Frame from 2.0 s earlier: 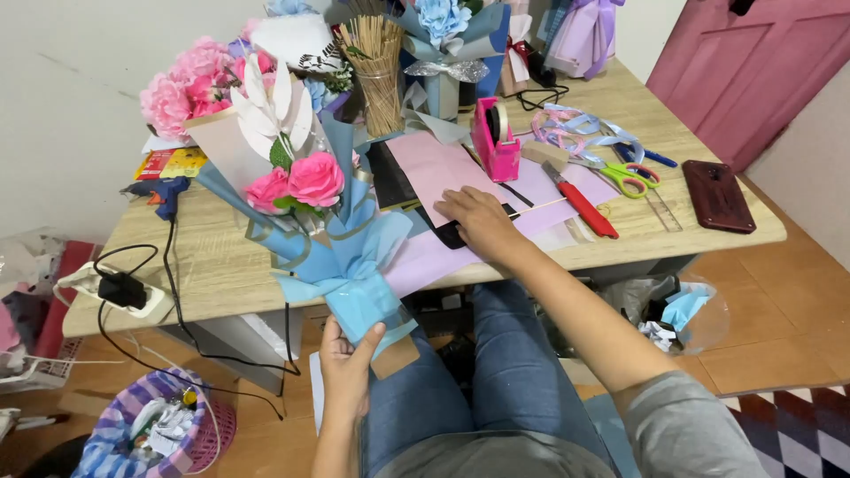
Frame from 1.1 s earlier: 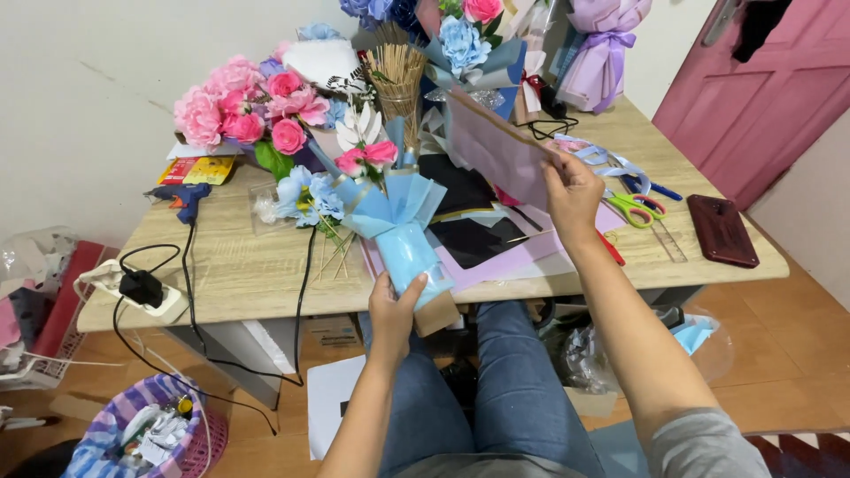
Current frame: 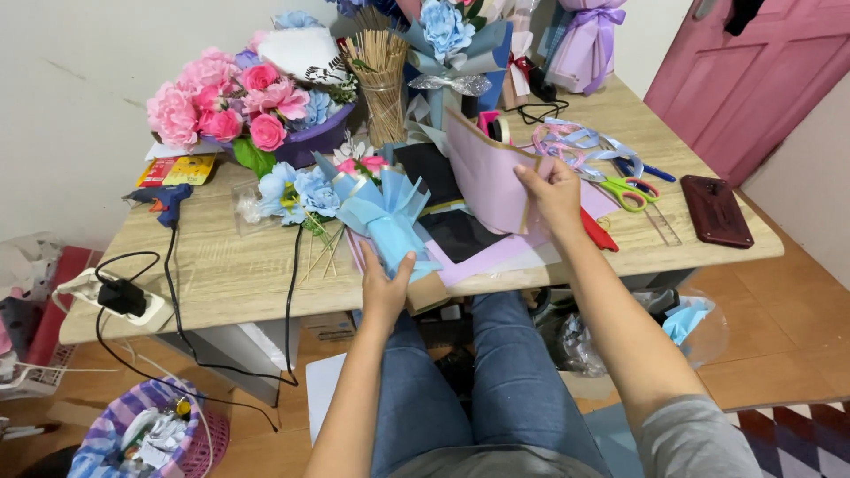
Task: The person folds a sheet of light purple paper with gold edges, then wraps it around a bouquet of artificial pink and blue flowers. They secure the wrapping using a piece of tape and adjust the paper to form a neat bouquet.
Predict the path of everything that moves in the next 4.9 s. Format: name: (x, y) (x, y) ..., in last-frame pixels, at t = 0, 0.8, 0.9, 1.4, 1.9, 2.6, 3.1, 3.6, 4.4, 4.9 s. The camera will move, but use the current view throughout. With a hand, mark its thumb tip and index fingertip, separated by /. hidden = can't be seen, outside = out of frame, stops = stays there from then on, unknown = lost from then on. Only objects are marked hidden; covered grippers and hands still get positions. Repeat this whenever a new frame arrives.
pink paper sheet: (489, 166) (466, 209) (479, 205) (435, 164) (442, 177) stops
light purple paper sheet with gold edges: (494, 193) (404, 225) (402, 235) (405, 298) (439, 315) (443, 329) (517, 318) (460, 341) (453, 351) (459, 331)
left hand: (411, 251)/(361, 241) (399, 271)/(411, 259) (390, 274)/(398, 262) (383, 326)/(396, 305) (405, 337)/(414, 311) (417, 337)/(399, 292) (425, 354)/(430, 350) (379, 327)/(370, 314) (365, 337)/(360, 299) (379, 343)/(358, 300)
right hand: (519, 170)/(533, 179) (473, 283)/(456, 284) (478, 260)/(457, 263) (455, 219)/(438, 203) (488, 366)/(469, 366) (512, 376)/(507, 374) (582, 315)/(558, 289) (546, 332)/(572, 277) (540, 344)/(545, 313) (548, 326)/(555, 297)

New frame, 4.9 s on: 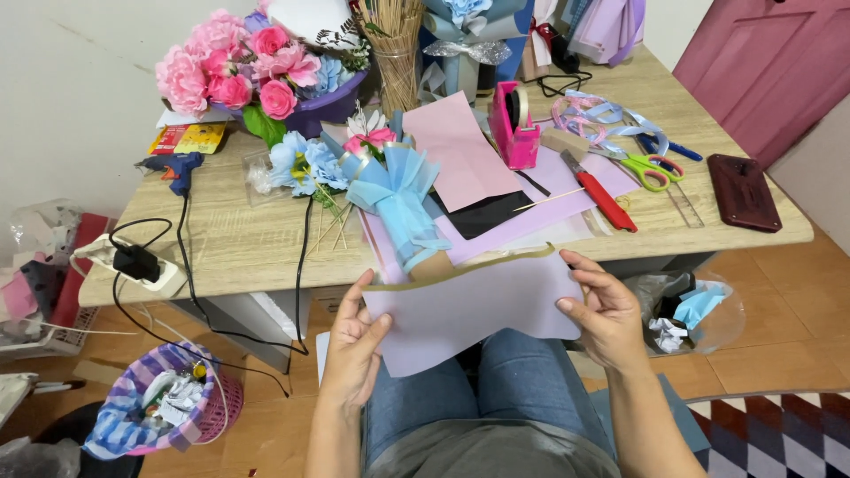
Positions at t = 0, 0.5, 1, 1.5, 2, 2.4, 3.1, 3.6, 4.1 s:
light purple paper sheet with gold edges: (471, 308) (495, 316) (499, 307) (492, 340) (512, 336) (509, 331) (515, 327) (516, 324) (525, 335)
left hand: (390, 317)/(370, 273) (465, 360)/(425, 279) (470, 303)/(439, 261) (455, 299)/(417, 259) (464, 312)/(446, 267) (461, 309)/(453, 289) (474, 309)/(466, 301) (489, 308)/(460, 277) (461, 306)/(451, 295)
right hand: (563, 306)/(572, 277) (541, 333)/(536, 309) (563, 313)/(596, 249) (530, 315)/(531, 296) (523, 306)/(494, 304) (517, 312)/(490, 303) (495, 297)/(485, 296) (485, 304)/(475, 289) (518, 312)/(516, 311)

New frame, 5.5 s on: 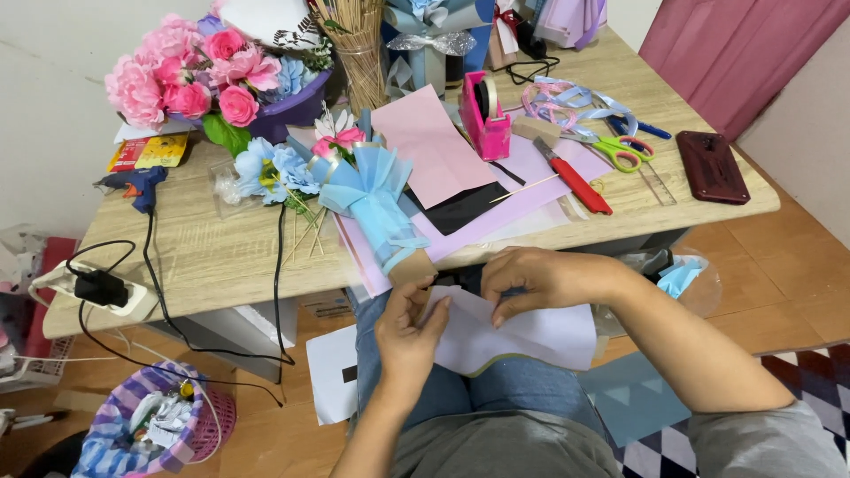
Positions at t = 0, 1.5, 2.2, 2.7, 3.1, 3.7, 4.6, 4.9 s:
light purple paper sheet with gold edges: (511, 332) (519, 239) (521, 202) (521, 220) (519, 220) (521, 222) (517, 217) (516, 216)
left hand: (444, 303)/(431, 282) (489, 217)/(477, 201) (474, 194)/(460, 185) (472, 228)/(465, 237) (499, 230)/(485, 204) (535, 250)/(509, 205) (507, 233)/(499, 205) (502, 228)/(503, 207)
right hand: (493, 327)/(499, 322) (520, 197)/(519, 174) (498, 183)/(498, 171) (499, 189)/(494, 176) (495, 192)/(490, 180) (531, 201)/(530, 197) (522, 193)/(515, 197) (519, 193)/(515, 196)

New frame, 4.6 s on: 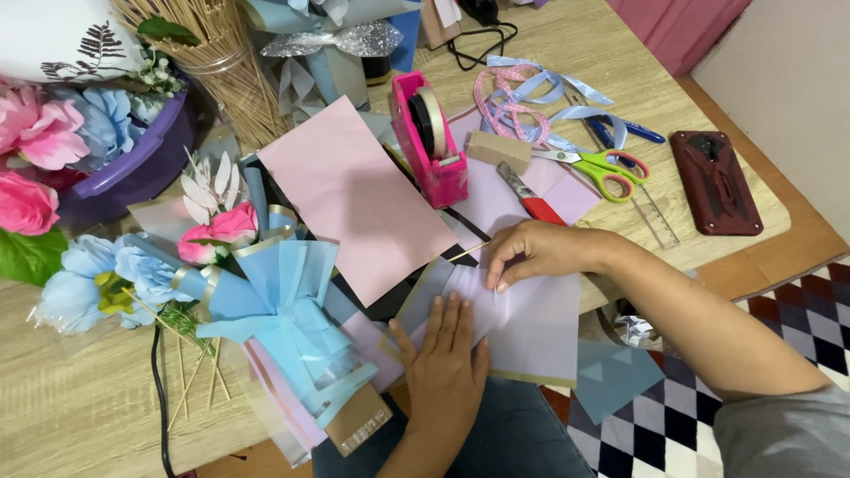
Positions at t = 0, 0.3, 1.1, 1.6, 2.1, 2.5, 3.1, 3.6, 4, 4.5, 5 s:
pink paper sheet: (355, 198) (355, 198) (355, 198) (355, 198) (355, 198) (355, 198) (355, 198) (355, 198) (355, 198) (369, 209) (374, 217)
light purple paper sheet with gold edges: (494, 323) (492, 323) (491, 322) (489, 320) (492, 318) (487, 311) (479, 307) (479, 308) (480, 308) (488, 328) (492, 332)
left hand: (482, 340)/(467, 302) (475, 340)/(472, 305) (472, 339)/(475, 321) (478, 334)/(476, 317) (483, 340)/(490, 306) (488, 376)/(492, 307) (529, 345)/(491, 313) (520, 332)/(494, 311) (524, 353)/(490, 308) (462, 308)/(435, 261) (477, 307)/(452, 264)
right hand: (498, 292)/(488, 293) (494, 290)/(487, 291) (472, 298)/(478, 287) (483, 297)/(483, 272) (531, 298)/(516, 297) (535, 298)/(511, 297) (508, 302)/(504, 296) (496, 309)/(491, 279) (494, 309)/(489, 282) (495, 308)/(488, 283) (489, 305)/(488, 295)

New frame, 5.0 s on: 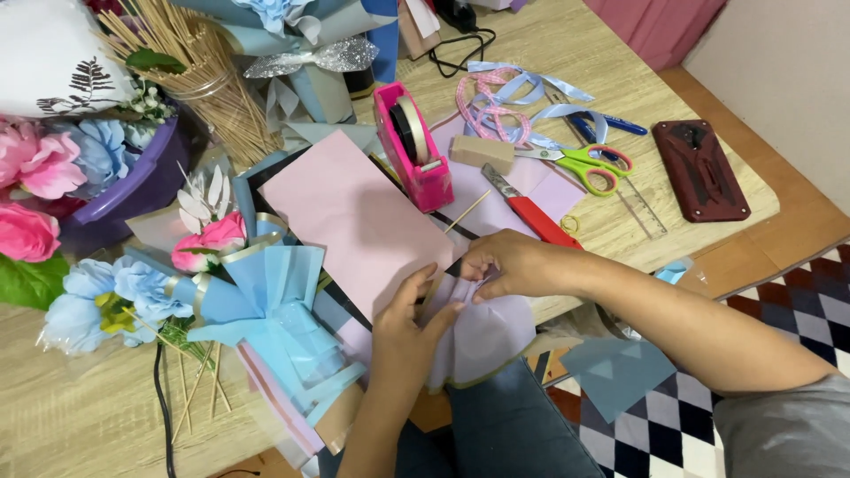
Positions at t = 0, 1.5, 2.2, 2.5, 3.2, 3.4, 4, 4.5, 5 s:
light purple paper sheet with gold edges: (478, 329) outside outside outside (452, 472) (454, 473) (444, 471) stops
left hand: (461, 305)/(436, 265) (472, 471)/(467, 453) outside/(480, 464) (470, 471)/(476, 458) (394, 469)/(386, 456) (396, 459)/(390, 449) (378, 466)/(375, 450) (385, 464)/(385, 454) (380, 471)/(378, 460)
right hand: (474, 303)/(473, 293) (482, 462)/(468, 450) outside/(436, 432) outside/(447, 453) (509, 455)/(515, 457) outside/(506, 467) (513, 454)/(528, 436) (511, 457)/(515, 452) (495, 469)/(494, 391)

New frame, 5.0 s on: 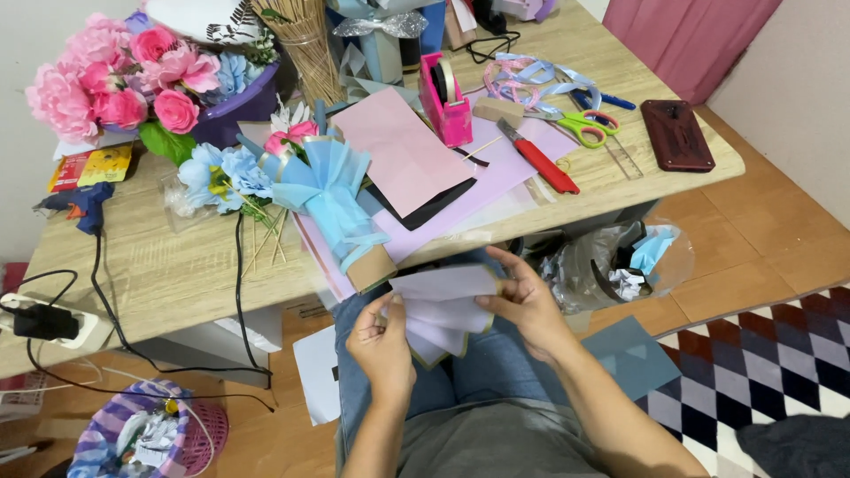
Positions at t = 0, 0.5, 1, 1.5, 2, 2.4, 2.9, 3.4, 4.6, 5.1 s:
light purple paper sheet with gold edges: (442, 305) (439, 298) (445, 301) (444, 311) (446, 322) (436, 337) (433, 342) (436, 346) (441, 349) (438, 340)
left hand: (395, 298)/(394, 294) (393, 296)/(392, 292) (398, 300)/(398, 295) (400, 303)/(400, 297) (396, 310)/(400, 304) (404, 346)/(414, 344) (418, 357)/(424, 351) (403, 350)/(408, 343) (416, 344)/(419, 339) (406, 339)/(412, 335)
right hand: (481, 300)/(487, 251) (485, 298)/(482, 296) (490, 307)/(493, 306) (497, 312)/(498, 317) (497, 352)/(495, 342) (471, 319)/(459, 309) (443, 361)/(439, 338) (452, 349)/(443, 328) (438, 345)/(435, 332) (458, 334)/(445, 314)

